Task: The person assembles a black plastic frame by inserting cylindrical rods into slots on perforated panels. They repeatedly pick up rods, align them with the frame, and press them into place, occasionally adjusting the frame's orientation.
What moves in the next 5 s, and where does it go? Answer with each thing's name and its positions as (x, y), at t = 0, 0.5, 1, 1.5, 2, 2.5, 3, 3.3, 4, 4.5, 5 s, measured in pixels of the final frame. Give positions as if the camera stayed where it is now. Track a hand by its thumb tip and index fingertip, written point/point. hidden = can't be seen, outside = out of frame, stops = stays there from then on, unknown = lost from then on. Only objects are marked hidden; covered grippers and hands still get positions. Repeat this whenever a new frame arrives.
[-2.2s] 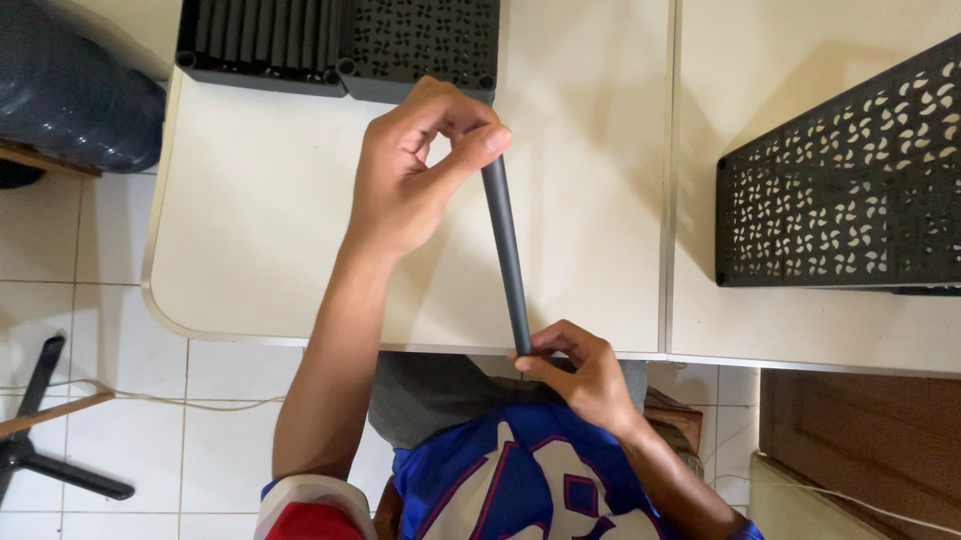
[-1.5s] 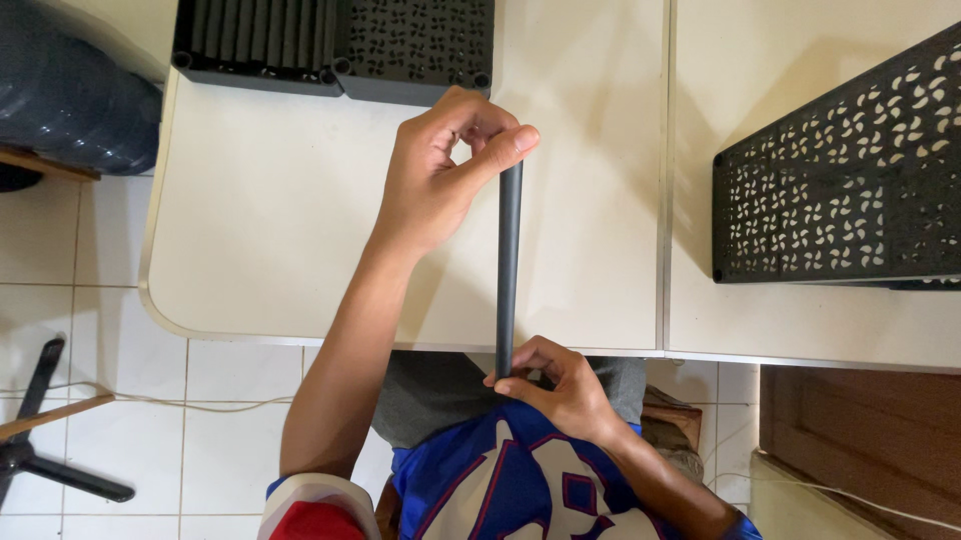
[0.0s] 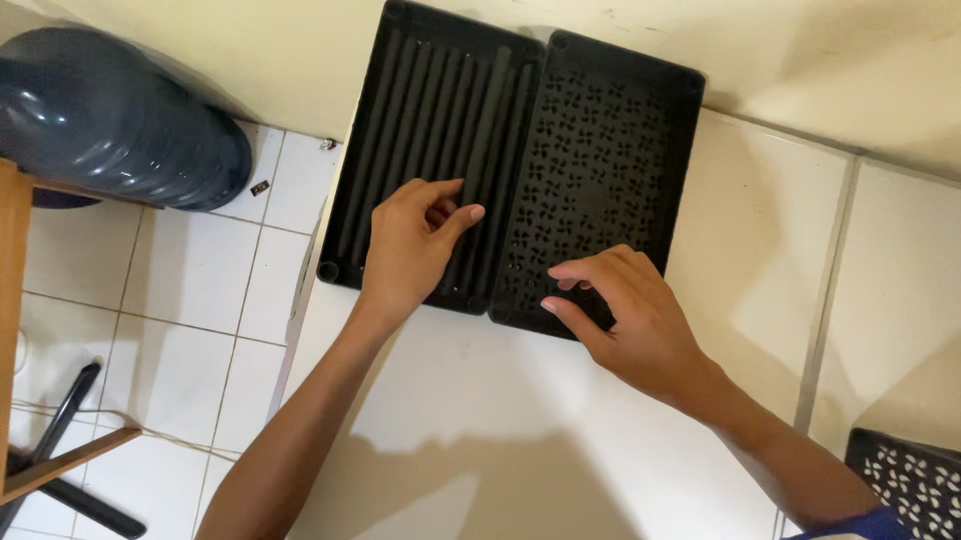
black rack frame with perforated panels: (913, 488) (913, 488) (913, 488) (913, 488) (913, 488) (913, 488) (913, 488) (913, 488) outside (910, 420) (803, 382)
left hand: (475, 211)/(457, 186) (492, 214)/(473, 191) (492, 217)/(474, 186) (480, 207)/(468, 182) (545, 332)/(535, 299) outside/(778, 527) outside outside outside outside outside
right hand: (550, 309)/(557, 277) (536, 298)/(543, 267) (534, 295)/(542, 265) (547, 300)/(558, 269) (631, 383)/(649, 358) outside outside outside outside outside outside

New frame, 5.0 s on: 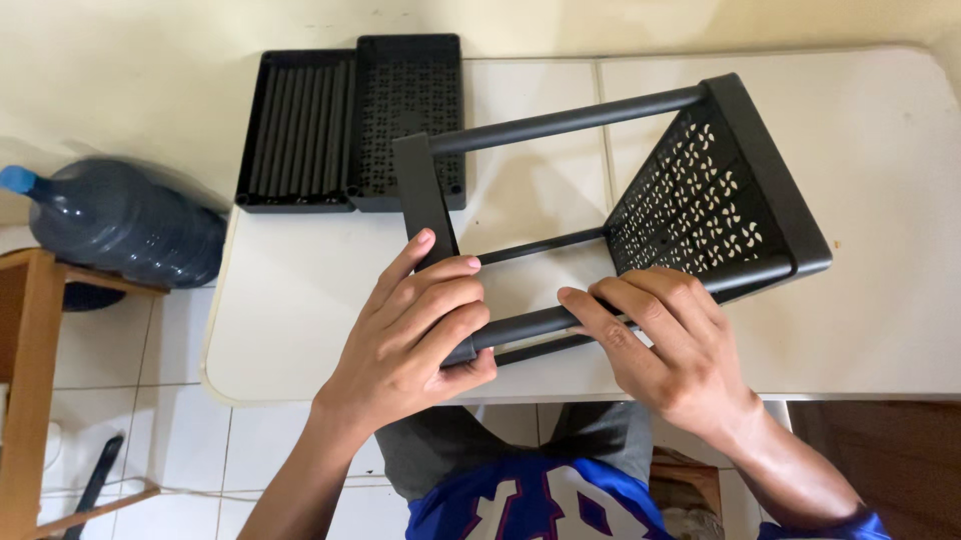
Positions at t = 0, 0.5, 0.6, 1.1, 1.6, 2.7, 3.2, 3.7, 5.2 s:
left hand: (493, 342)/(482, 324) (506, 334)/(458, 275) (499, 333)/(456, 281) (496, 348)/(463, 294) (493, 340)/(456, 288) (496, 341)/(465, 289) (500, 367)/(463, 289) (480, 377)/(466, 292) (463, 371)/(461, 290)
right hand: (603, 322)/(571, 289) (542, 304)/(561, 289) (521, 294)/(576, 308) (546, 315)/(575, 309) (564, 318)/(567, 302) (538, 348)/(556, 314) (515, 344)/(531, 300) (530, 340)/(556, 324) (514, 343)/(539, 322)

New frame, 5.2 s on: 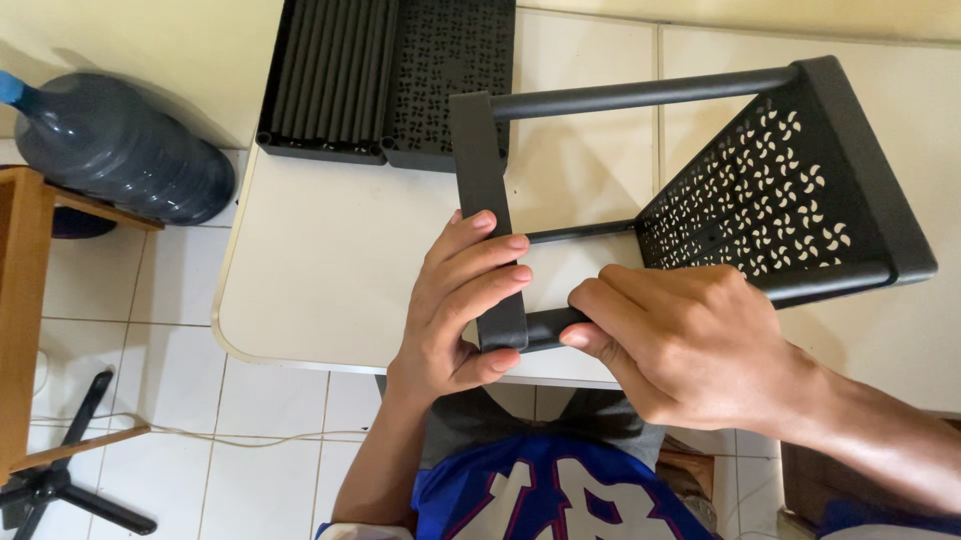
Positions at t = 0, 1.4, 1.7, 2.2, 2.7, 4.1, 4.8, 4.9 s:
black plastic rod: (706, 299) (709, 297) (709, 296) (708, 296) (708, 295) (701, 295) (679, 282) (696, 280)
left hand: (519, 361)/(521, 272) (527, 361)/(522, 272) (522, 364)/(521, 271) (524, 362)/(522, 273) (520, 363)/(521, 271) (521, 346)/(507, 227) (633, 315)/(614, 273) (643, 314)/(632, 272)
right hand: (573, 335)/(601, 315) (567, 332)/(579, 308) (568, 332)/(580, 308) (569, 334)/(581, 306) (572, 333)/(586, 307) (571, 355)/(577, 295) (736, 294)/(773, 243) (774, 291)/(826, 242)

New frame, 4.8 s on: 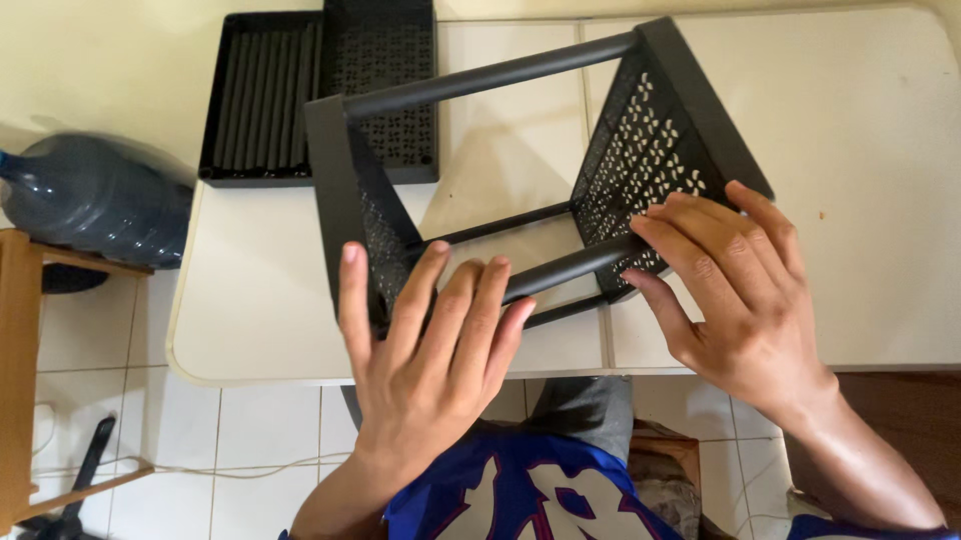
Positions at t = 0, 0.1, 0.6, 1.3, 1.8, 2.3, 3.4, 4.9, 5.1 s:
black rack frame with perforated panels: (510, 195) (520, 195) (527, 176) (538, 168) (533, 170) (529, 166) (530, 173) (528, 170) (516, 174)
black plastic rod: (563, 268) (578, 265) (551, 279) (548, 268) (537, 275) stops
left hand: (525, 305)/(496, 267) (532, 303)/(509, 263) (656, 274)/(651, 211) (676, 259)/(619, 237) (658, 261)/(615, 249) (637, 265)/(607, 227) (646, 259)/(629, 219) (622, 252)/(638, 219) (621, 250)/(633, 220)
right hand: (628, 274)/(641, 220) (665, 267)/(690, 213) (703, 256)/(748, 202) (690, 260)/(734, 214) stops

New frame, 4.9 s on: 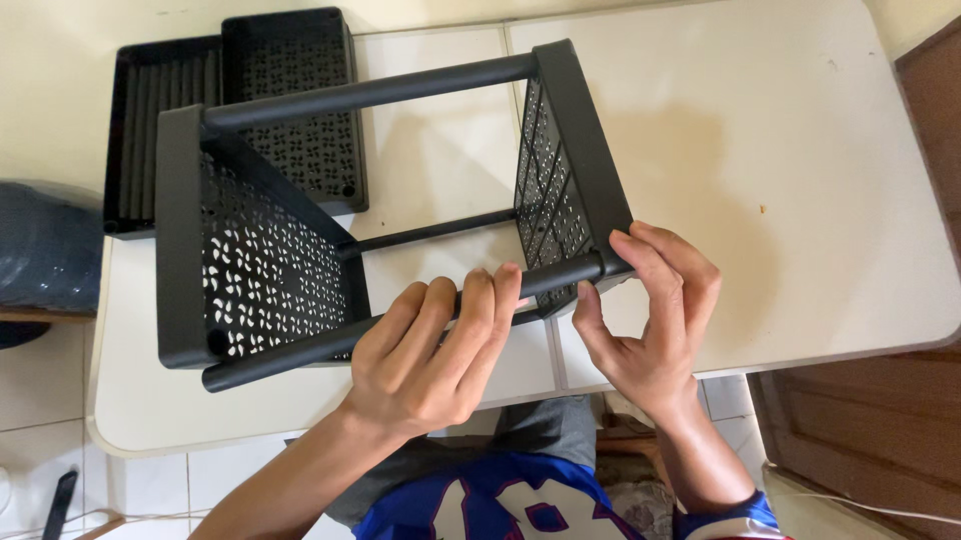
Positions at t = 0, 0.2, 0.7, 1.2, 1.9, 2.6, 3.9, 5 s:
left hand: (501, 292)/(505, 261) (499, 290)/(502, 261) (527, 300)/(491, 260) (514, 306)/(505, 263) (508, 306)/(498, 269) (473, 310)/(487, 277) (515, 303)/(494, 259) (508, 307)/(489, 268)

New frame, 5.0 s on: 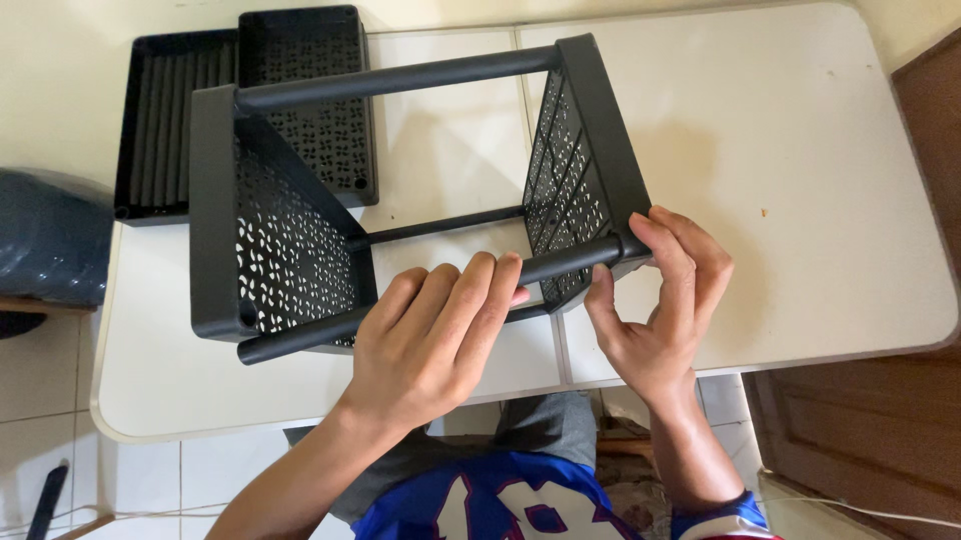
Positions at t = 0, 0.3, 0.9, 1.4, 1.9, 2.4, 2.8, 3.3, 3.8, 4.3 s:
black plastic rod: (432, 300) (435, 301) (439, 299) (445, 297) (445, 297) (446, 297) (446, 298) (448, 293) stops

